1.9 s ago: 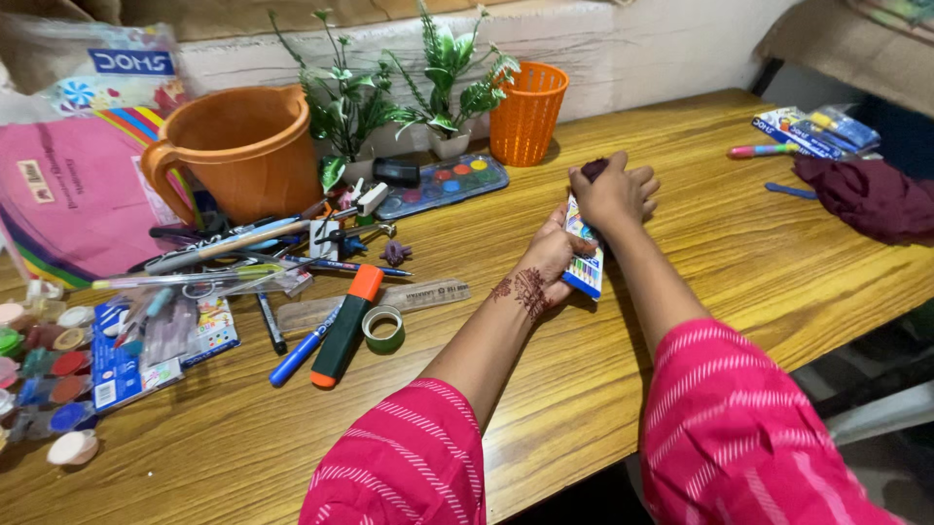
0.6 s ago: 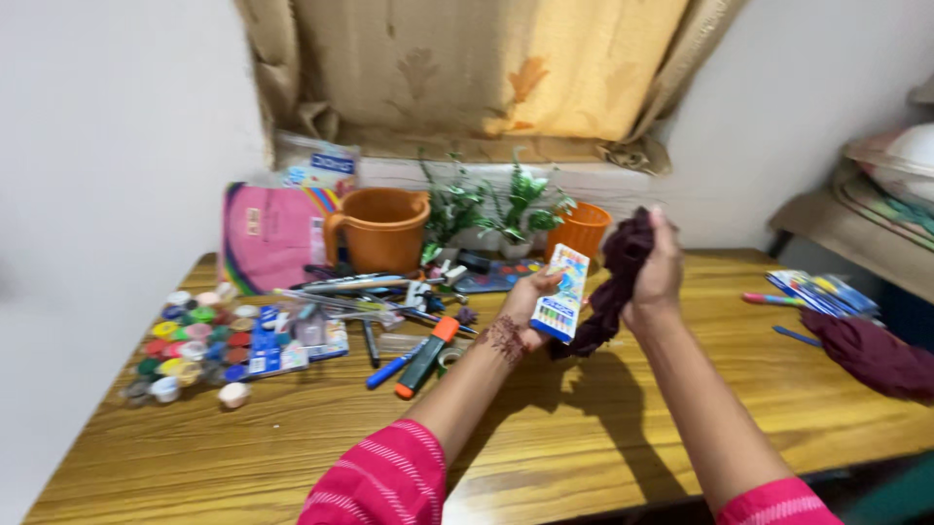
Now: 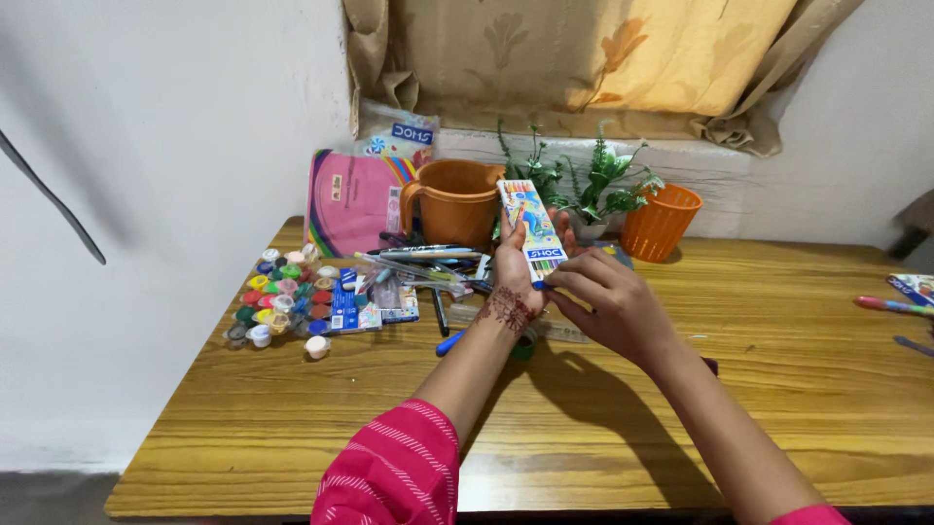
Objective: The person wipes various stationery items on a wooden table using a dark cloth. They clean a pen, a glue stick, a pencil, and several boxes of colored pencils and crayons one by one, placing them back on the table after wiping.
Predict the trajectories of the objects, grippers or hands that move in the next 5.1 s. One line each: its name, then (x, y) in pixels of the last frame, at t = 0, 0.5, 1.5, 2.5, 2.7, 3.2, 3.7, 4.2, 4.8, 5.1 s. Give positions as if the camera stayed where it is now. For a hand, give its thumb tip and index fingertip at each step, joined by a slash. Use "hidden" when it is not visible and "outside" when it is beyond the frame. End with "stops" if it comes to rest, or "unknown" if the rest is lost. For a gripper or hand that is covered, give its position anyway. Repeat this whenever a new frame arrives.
long DOMS pencil box: (533, 229) (539, 237) (540, 247) (519, 263) (489, 261) (477, 271) stops
dark maroon cloth: (709, 366) (709, 366) (709, 366) (709, 366) (709, 366) (709, 366) (752, 329) (924, 342) (922, 344) (883, 274)
multicolored pen with pink cap: (893, 306) (893, 306) (893, 306) (893, 306) (893, 306) (893, 306) (893, 306) (906, 280) (854, 270) (782, 248)
left hand: (516, 221)/(518, 198) (519, 226)/(539, 216) (524, 239)/(544, 228) (446, 206)/(453, 200) (419, 197)/(425, 191) (490, 201)/(501, 200) (755, 275)/(764, 273) (882, 288)/(895, 275) (850, 271)/(846, 251) (760, 232)/(756, 228)
right hand: (553, 297)/(554, 279) (567, 307)/(556, 291) (570, 296)/(573, 285) (532, 263)/(540, 249) (465, 283)/(471, 274) (550, 268)/(552, 254) (756, 270)/(768, 264) outside outside (863, 269)/(878, 254)

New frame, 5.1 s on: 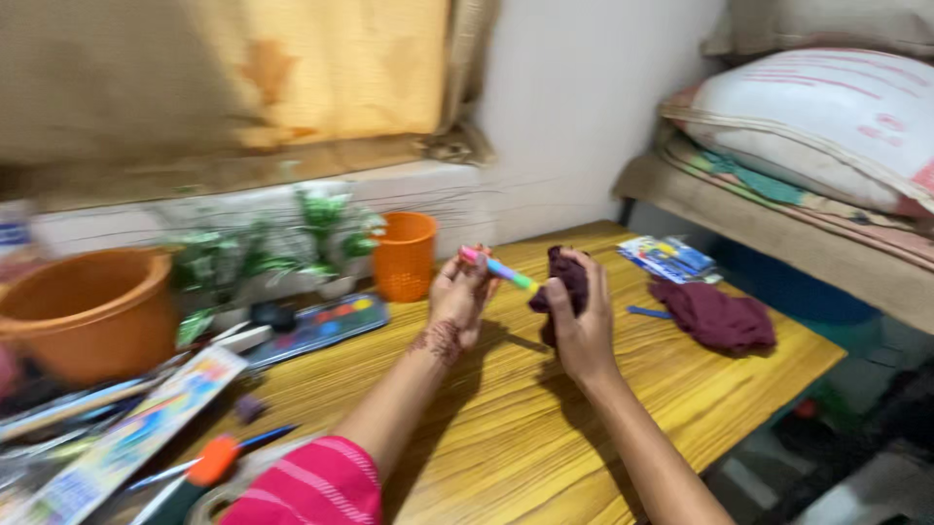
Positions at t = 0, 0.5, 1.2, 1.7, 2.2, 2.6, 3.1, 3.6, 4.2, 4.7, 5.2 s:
dark maroon cloth: (562, 292) (398, 383) (391, 369) (404, 376) (377, 385) (445, 368) (408, 386) (404, 381) (367, 410) (271, 443) (271, 443)
multicolored pen with pink cap: (499, 268) (389, 320) (362, 298) (374, 315) (388, 333) (399, 349) (362, 354) (337, 332) (355, 349) (299, 324) (308, 335)
left hand: (480, 255)/(479, 250) (409, 307)/(409, 292) (403, 297)/(388, 270) (403, 370)/(409, 350) (434, 353)/(443, 378) (411, 344)/(413, 350) (386, 348)/(392, 350) (392, 331)/(385, 323) (392, 336)/(400, 347) (338, 310)/(356, 323) (349, 320)/(364, 336)
right hand: (553, 283)/(565, 261) (436, 308)/(438, 334) (454, 300)/(445, 321) (447, 310)/(457, 330) (416, 322)/(439, 322) (506, 303)/(487, 325) (479, 312)/(460, 325) (463, 307)/(452, 313) (414, 330)/(429, 312) (315, 477)/(347, 438) (410, 307)/(402, 316)

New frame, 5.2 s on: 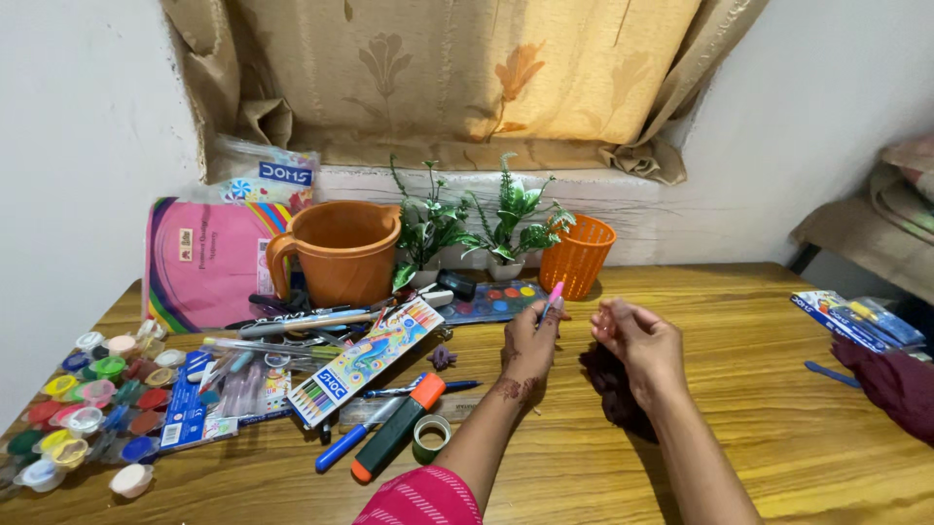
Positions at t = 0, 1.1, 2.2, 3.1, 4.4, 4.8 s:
multicolored pen with pink cap: (550, 303) (579, 327) (573, 303) hidden (480, 340) (480, 340)
left hand: (561, 300)/(565, 318) (597, 330)/(589, 334) (582, 297)/(576, 345) (556, 290)/(553, 319) (615, 317)/(644, 298) outside
right hand: (618, 301)/(603, 308) (614, 305)/(608, 293) (580, 310)/(586, 293) (586, 321)/(583, 298) (673, 314)/(674, 302) outside

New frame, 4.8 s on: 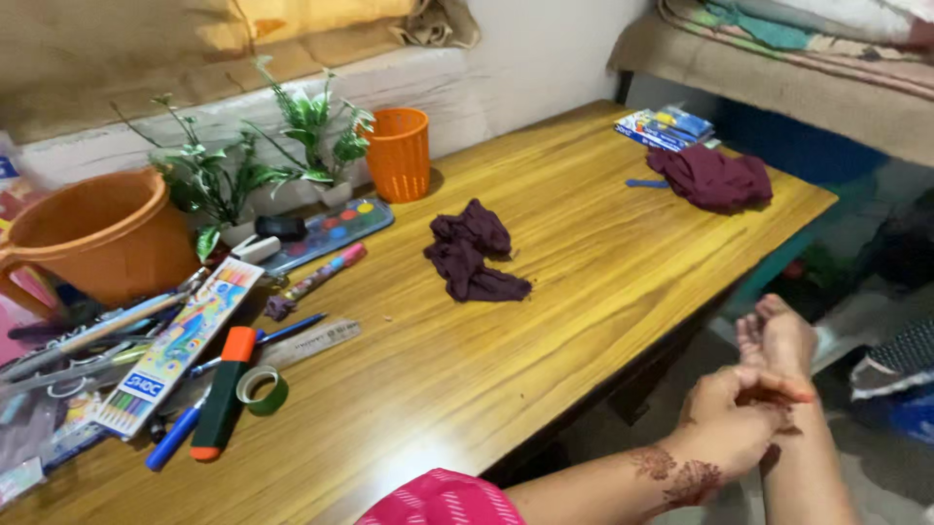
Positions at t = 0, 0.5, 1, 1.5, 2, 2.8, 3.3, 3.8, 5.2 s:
stack of blue pencil cases: hidden hidden hidden hidden (701, 370) (785, 272) (527, 201) (531, 174) (497, 160)
blue DOMS sketch pen pack: (671, 133) (671, 133) (671, 133) (671, 133) (671, 133) (671, 133) (671, 133) (671, 133) (638, 114)
clear packet with yellow and blue items: (682, 121) (682, 121) (682, 121) (682, 121) (682, 121) (682, 121) (682, 121) (682, 121) (632, 101)
left hand: (790, 418)/(803, 405) (659, 387)/(646, 382) (642, 356)/(645, 347) (617, 350)/(632, 332) (639, 357)/(653, 347) (720, 279)/(689, 245) (477, 230)/(469, 213) (491, 287)/(478, 250) (554, 205)/(542, 191)
right hand: (769, 301)/(765, 297) (687, 318)/(673, 320) (667, 305)/(656, 312) (674, 315)/(654, 323) (722, 350)/(694, 354) (825, 278)/(779, 302) (521, 183)/(507, 200) (518, 155)/(517, 179) (619, 120)/(652, 94)

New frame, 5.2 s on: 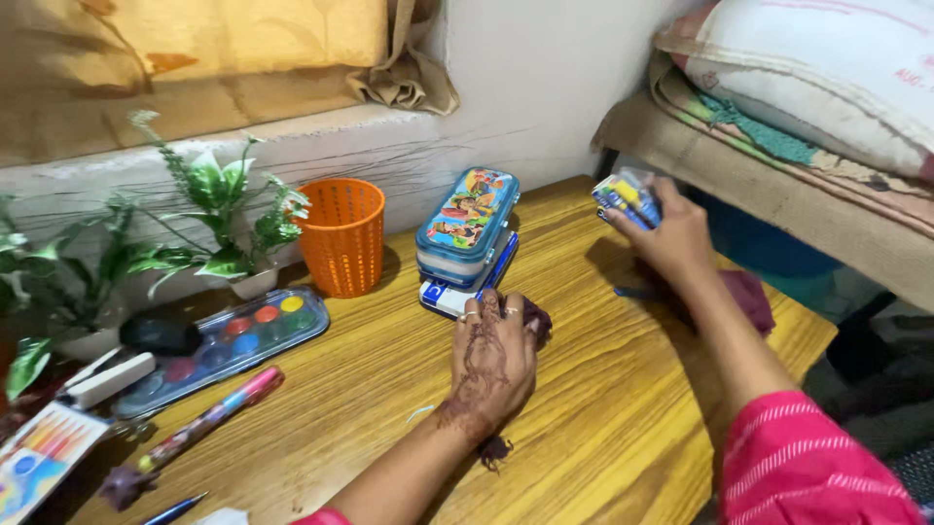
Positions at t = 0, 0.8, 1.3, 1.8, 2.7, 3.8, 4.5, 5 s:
dark maroon cloth: (525, 343) (517, 386) (622, 433) (543, 431) (524, 430) (513, 500) outside outside
blue DOMS sketch pen pack: (630, 207) (546, 325) (481, 416) (478, 388) (442, 430) (425, 365) (359, 375) (302, 384)
clear packet with yellow and blue items: (625, 191) (556, 330) outside stops
left hand: (531, 327)/(516, 305) (502, 320)/(486, 301) (454, 388)/(429, 355) (477, 379)/(459, 349) (435, 388)/(435, 338) (398, 363)/(421, 343) (330, 351)/(391, 331) (233, 350)/(309, 315)
right hand: (610, 213)/(647, 185) (558, 349)/(521, 336) (662, 313)/(651, 292) (524, 371)/(516, 351) (475, 378)/(490, 366) (463, 410)/(472, 394) (310, 494)/(321, 413) (394, 452)/(364, 486)

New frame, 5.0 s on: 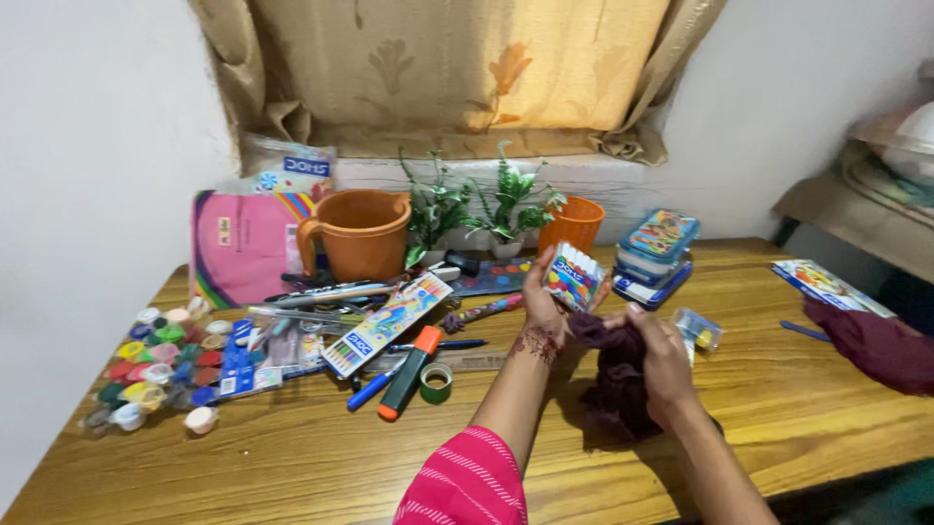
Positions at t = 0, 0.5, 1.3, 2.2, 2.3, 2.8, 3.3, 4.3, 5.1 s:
dark maroon cloth: (617, 372) (617, 366) (711, 373) (657, 393) (661, 395) (622, 275) (638, 307) (607, 274) (605, 305)
blue DOMS sketch pen pack: (574, 277) (531, 277) (472, 277) (472, 277) (472, 277) (472, 277) (472, 277) (472, 277) hidden
small white DOMS crayon box: (686, 346) (686, 346) (674, 321) (638, 297) (630, 296) (607, 298) (625, 286) (592, 304) hidden
left hand: (545, 250)/(574, 248) (514, 274)/(498, 249) (681, 337)/(643, 302) (606, 269)/(653, 280) (579, 258)/(646, 279) (593, 268)/(642, 277) (608, 271)/(621, 280) (580, 259)/(636, 267) (539, 270)/(498, 216)
right hand: (636, 308)/(611, 325) (638, 295)/(612, 309) (722, 325)/(716, 322) (657, 331)/(649, 333) (659, 333)/(658, 337) (621, 292)/(630, 273) (626, 304)/(634, 286) (608, 292)/(613, 269) (610, 294)/(610, 289)

